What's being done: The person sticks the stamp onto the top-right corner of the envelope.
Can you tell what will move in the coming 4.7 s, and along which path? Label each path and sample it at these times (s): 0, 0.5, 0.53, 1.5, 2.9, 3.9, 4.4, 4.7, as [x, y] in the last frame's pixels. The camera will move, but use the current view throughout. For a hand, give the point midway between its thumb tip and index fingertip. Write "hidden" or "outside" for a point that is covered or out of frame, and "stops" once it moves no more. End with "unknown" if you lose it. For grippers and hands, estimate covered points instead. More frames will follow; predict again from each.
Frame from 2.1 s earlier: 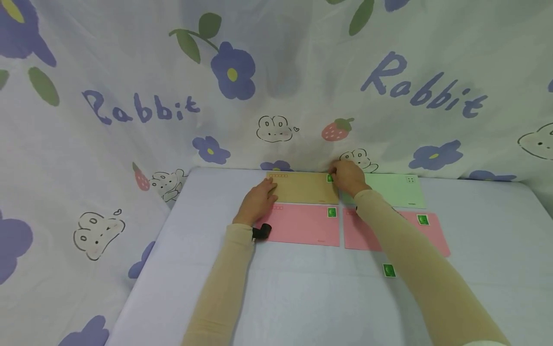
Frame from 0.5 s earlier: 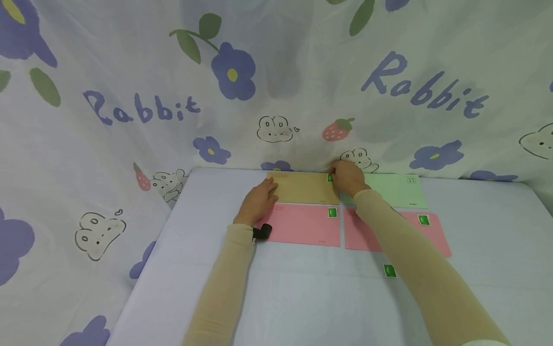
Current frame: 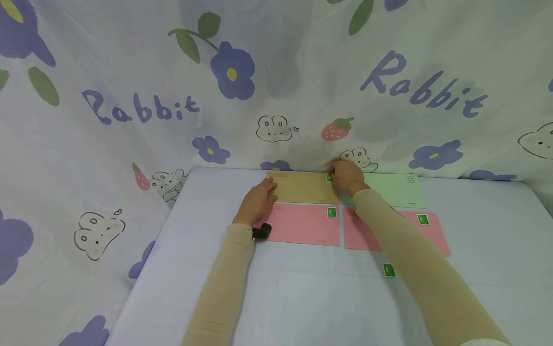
right hand: [322, 174] [323, 175] [323, 175] [323, 173] [325, 175] [336, 189] [343, 198] [349, 203]

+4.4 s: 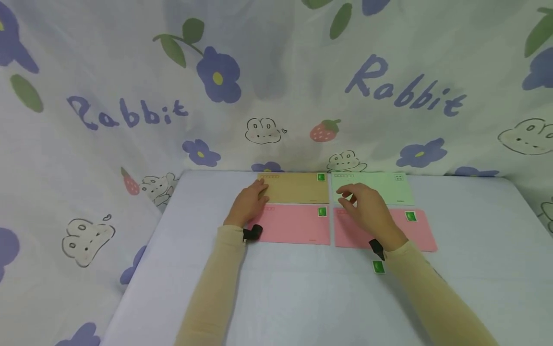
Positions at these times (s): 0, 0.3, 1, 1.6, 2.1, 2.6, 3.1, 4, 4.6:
right hand: [331, 198] [337, 202] [347, 216] [357, 231] [365, 237] [364, 244] [364, 246] [367, 253] [370, 262]

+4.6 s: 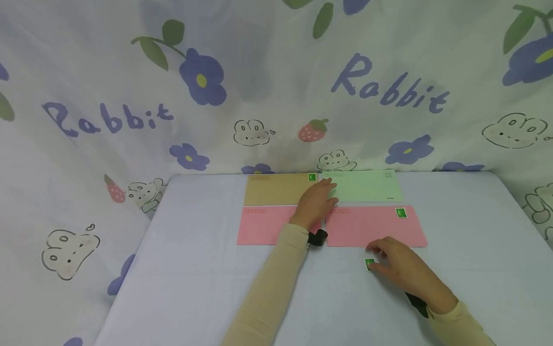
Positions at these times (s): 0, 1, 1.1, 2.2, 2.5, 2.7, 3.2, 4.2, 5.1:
green postage stamp: [371, 264] [371, 263] [371, 263] [371, 261] [371, 262] [371, 262] [370, 263] [371, 259] [381, 242]
right hand: [361, 261] [362, 265] [362, 265] [364, 263] [364, 262] [364, 262] [364, 262] [365, 258] [375, 241]

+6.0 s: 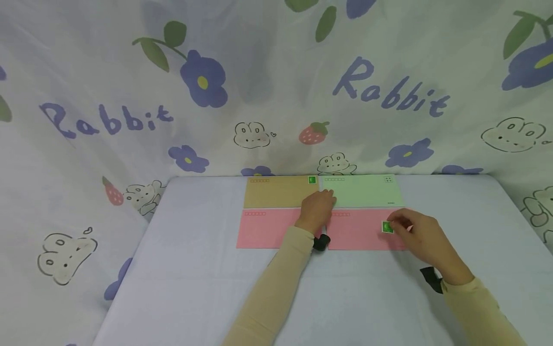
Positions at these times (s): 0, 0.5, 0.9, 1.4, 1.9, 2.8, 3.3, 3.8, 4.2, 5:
green postage stamp: [388, 227] [391, 217] [394, 206] [396, 199] [396, 193] [394, 184] [392, 182] stops
right hand: [383, 225] [387, 214] [391, 204] [392, 196] [392, 189] [389, 179] [388, 177] [388, 175] stops

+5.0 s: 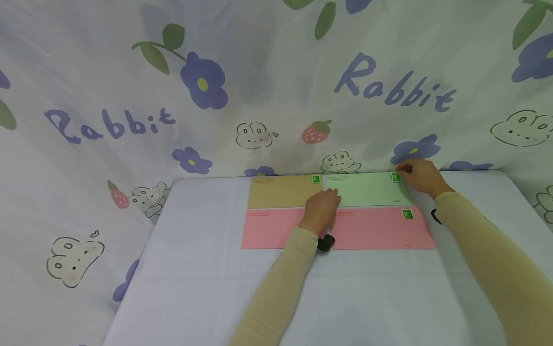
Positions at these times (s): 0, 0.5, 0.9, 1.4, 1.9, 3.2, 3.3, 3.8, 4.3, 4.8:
left hand: [328, 204] [328, 203] [328, 203] [328, 204] [328, 204] [328, 204] [328, 204] [328, 204] [326, 200] [315, 196]

